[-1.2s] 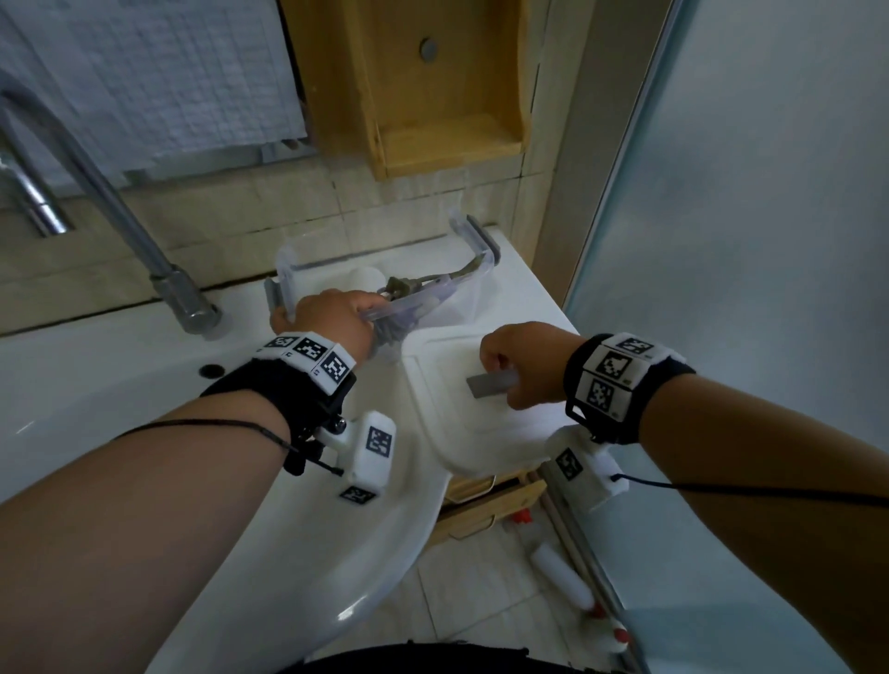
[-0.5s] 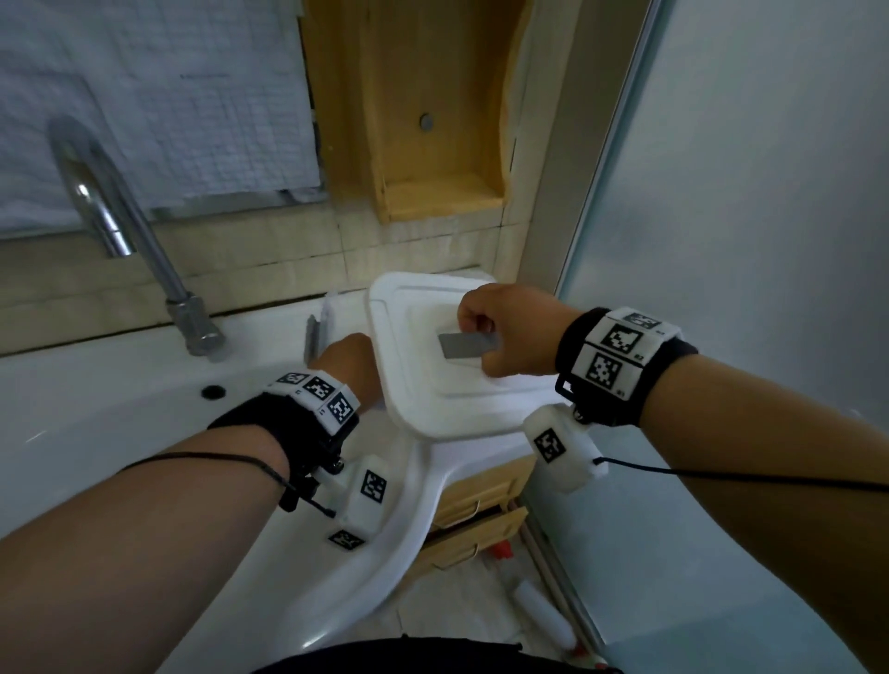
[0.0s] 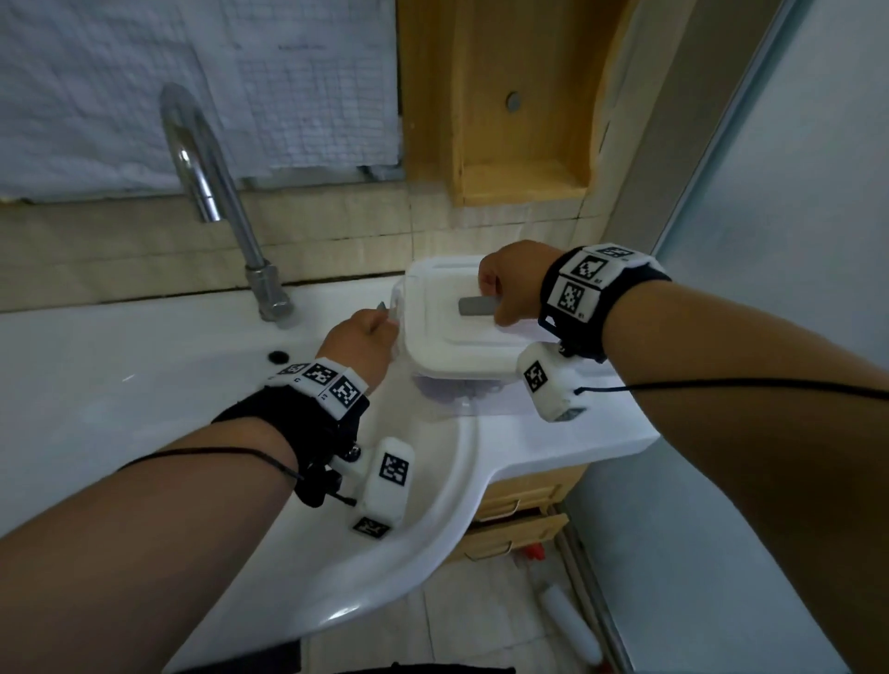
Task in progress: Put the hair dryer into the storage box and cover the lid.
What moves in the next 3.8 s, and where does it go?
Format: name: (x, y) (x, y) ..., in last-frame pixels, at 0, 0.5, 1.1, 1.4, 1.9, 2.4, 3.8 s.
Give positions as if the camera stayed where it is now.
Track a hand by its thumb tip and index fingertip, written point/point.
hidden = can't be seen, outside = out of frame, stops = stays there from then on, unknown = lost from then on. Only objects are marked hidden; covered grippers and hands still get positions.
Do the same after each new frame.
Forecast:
left hand: (390, 320)/(389, 325) (412, 336)/(395, 327) (425, 323)/(415, 329) (427, 323)/(394, 299) (416, 324)/(417, 294) (417, 326)/(422, 308) (420, 310)/(401, 291)
right hand: (497, 315)/(487, 292) (494, 310)/(474, 302) (529, 299)/(570, 272) (526, 299)/(571, 274) (527, 299)/(571, 274) (552, 295)/(611, 294) (592, 285)/(605, 264)

